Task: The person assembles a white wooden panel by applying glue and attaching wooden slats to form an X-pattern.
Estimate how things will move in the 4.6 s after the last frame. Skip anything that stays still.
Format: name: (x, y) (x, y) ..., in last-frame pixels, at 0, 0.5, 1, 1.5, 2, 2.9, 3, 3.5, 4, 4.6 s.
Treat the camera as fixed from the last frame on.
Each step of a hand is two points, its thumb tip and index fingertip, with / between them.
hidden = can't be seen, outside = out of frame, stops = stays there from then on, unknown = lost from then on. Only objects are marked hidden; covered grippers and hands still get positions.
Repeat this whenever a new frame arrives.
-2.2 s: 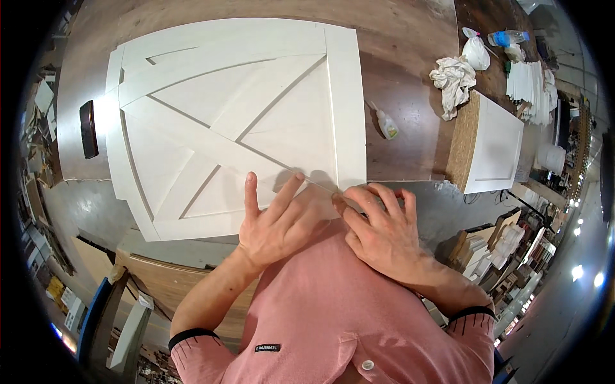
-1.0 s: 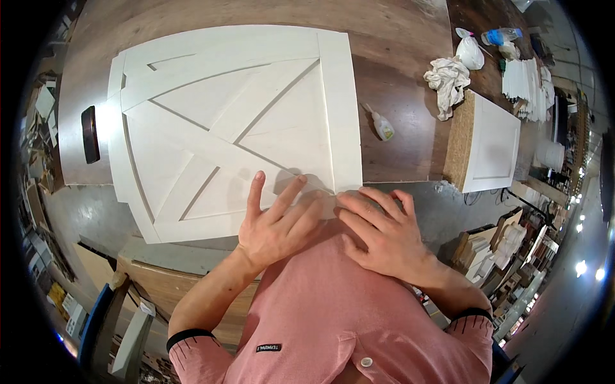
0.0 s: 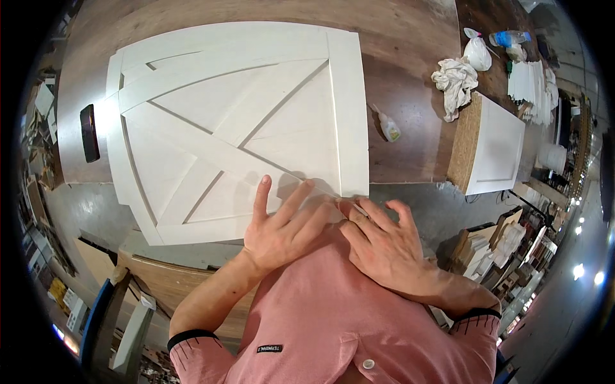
white wooden panel with X-pattern slats: (225, 146) (223, 148) (222, 147) (222, 147) (223, 149) (214, 153) (214, 154) (207, 160) (207, 157) (216, 140)
left hand: (323, 222)/(323, 207) (328, 223)/(324, 208) (329, 223)/(325, 203) (328, 223)/(324, 202) (328, 222)/(323, 202) (327, 230)/(321, 209) (326, 230)/(320, 211) (323, 238)/(315, 221) (320, 235)/(313, 219) (323, 219)/(316, 197)
right hand: (355, 242)/(351, 229) (354, 241)/(351, 231) (352, 241)/(352, 232) (352, 241)/(352, 230) (354, 244)/(347, 233) (340, 253)/(342, 235) (339, 255)/(341, 233) (341, 254)/(344, 237) (339, 253)/(338, 239) (377, 215)/(382, 206)

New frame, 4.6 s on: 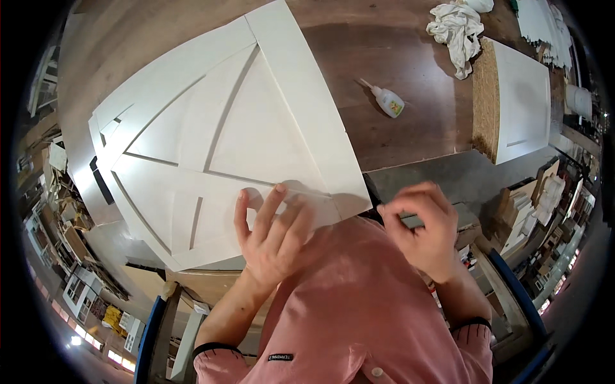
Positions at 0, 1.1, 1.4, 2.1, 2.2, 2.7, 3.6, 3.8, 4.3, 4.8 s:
left hand: (324, 224)/(306, 206) (324, 234)/(330, 230) (312, 202)/(315, 197) (310, 229)/(310, 213) (294, 200)/(286, 169) (303, 189)/(268, 118) (304, 205)/(276, 129) (301, 213)/(273, 133) (303, 218)/(275, 132) (311, 218)/(273, 136)
right hand: (382, 215)/(384, 206) (341, 180)/(340, 158) (337, 173)/(337, 153) (336, 173)/(335, 149) (329, 175)/(332, 148) (326, 187)/(332, 155) (330, 202)/(338, 168) (328, 207)/(337, 172) (328, 213)/(333, 177) (326, 220)/(334, 185)

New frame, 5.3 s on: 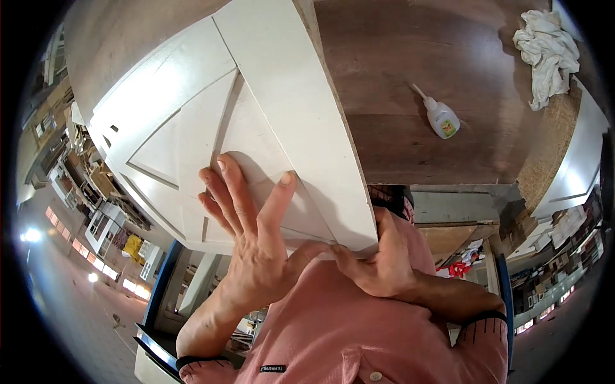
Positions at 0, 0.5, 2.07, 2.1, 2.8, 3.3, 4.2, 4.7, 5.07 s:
left hand: (321, 242)/(286, 174) (325, 246)/(284, 176) (328, 245)/(278, 174) (327, 245)/(277, 173) (327, 246)/(290, 180) (322, 252)/(293, 185) (321, 246)/(290, 179) (318, 242)/(288, 175) (311, 230)/(289, 168)

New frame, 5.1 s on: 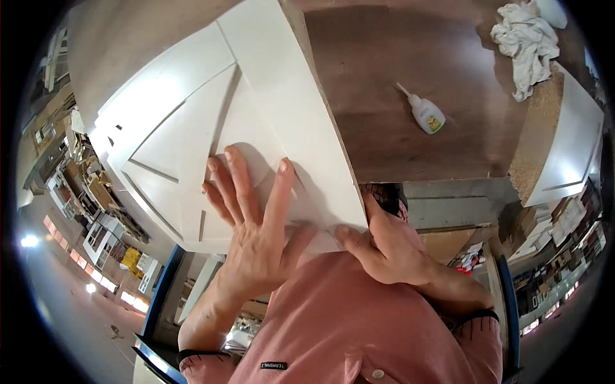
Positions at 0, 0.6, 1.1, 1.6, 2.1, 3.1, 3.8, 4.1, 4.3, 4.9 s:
white wooden panel with X-pattern slats: (194, 184) (207, 160) (217, 147) (205, 157) (207, 158) (200, 160) (193, 171) (194, 171) (194, 166) (209, 147)
left hand: (306, 225)/(283, 162) (325, 208)/(295, 160) (300, 202)/(281, 171) (299, 232)/(295, 221) (293, 227)/(300, 219) (323, 223)/(316, 203) (316, 221)/(327, 207) (317, 217)/(324, 199) (321, 215)/(321, 197) (334, 221)/(330, 205)
right hand: (339, 232)/(348, 196) (360, 184)/(354, 154) (369, 170)/(374, 140) (330, 205)/(368, 127) (326, 203)/(361, 126) (341, 197)/(351, 145) (333, 180)/(345, 128) (334, 181)/(342, 130) (334, 178)/(346, 130) (357, 167)/(359, 123)

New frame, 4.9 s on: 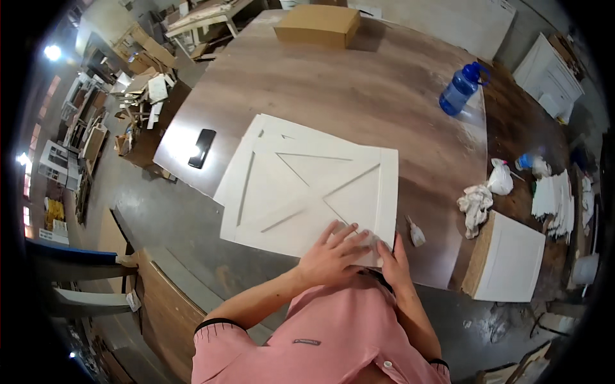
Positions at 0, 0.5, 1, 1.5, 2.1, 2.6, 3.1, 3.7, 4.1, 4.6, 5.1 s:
white wooden panel with X-pattern slats: (315, 193) (313, 192) (309, 199) (296, 212) (297, 200) (304, 195) (301, 196) (301, 195) (295, 196) (295, 196) (289, 199)
left hand: (358, 267)/(367, 248) (340, 251)/(343, 239) (352, 248)/(354, 213) (351, 268)/(351, 224) (353, 271)/(350, 213) (356, 264)/(354, 214) (347, 273)/(352, 218) (333, 270)/(352, 221) (329, 280)/(336, 231) (327, 278)/(333, 227) (322, 287)/(331, 235)
right hand: (381, 242)/(385, 227) (378, 243)/(384, 232) (372, 255)/(385, 243) (368, 262)/(384, 258) (363, 280)/(379, 259) (363, 272)/(377, 249) (359, 277)/(372, 257) (361, 271)/(374, 253) (358, 276)/(374, 254) (357, 277)/(372, 258) (357, 280)/(370, 258)

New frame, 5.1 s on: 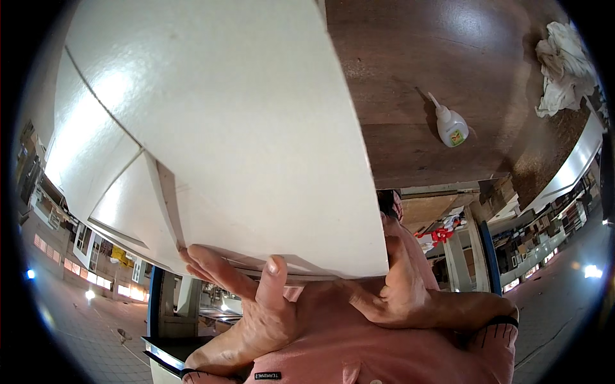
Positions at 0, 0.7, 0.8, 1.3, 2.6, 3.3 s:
white wooden panel with X-pattern slats: (163, 245) (162, 244) (161, 244) (158, 242) (163, 235) (165, 210)
left hand: (301, 287)/(262, 260) (298, 276)/(258, 262) (299, 281)/(243, 243) (306, 286)/(259, 257) (298, 249)/(260, 210) (314, 254)/(330, 244)
right hand: (341, 284)/(356, 236) (339, 287)/(355, 233) (339, 289)/(357, 233) (340, 285)/(358, 230) (342, 267)/(356, 192) (357, 247)/(367, 185)

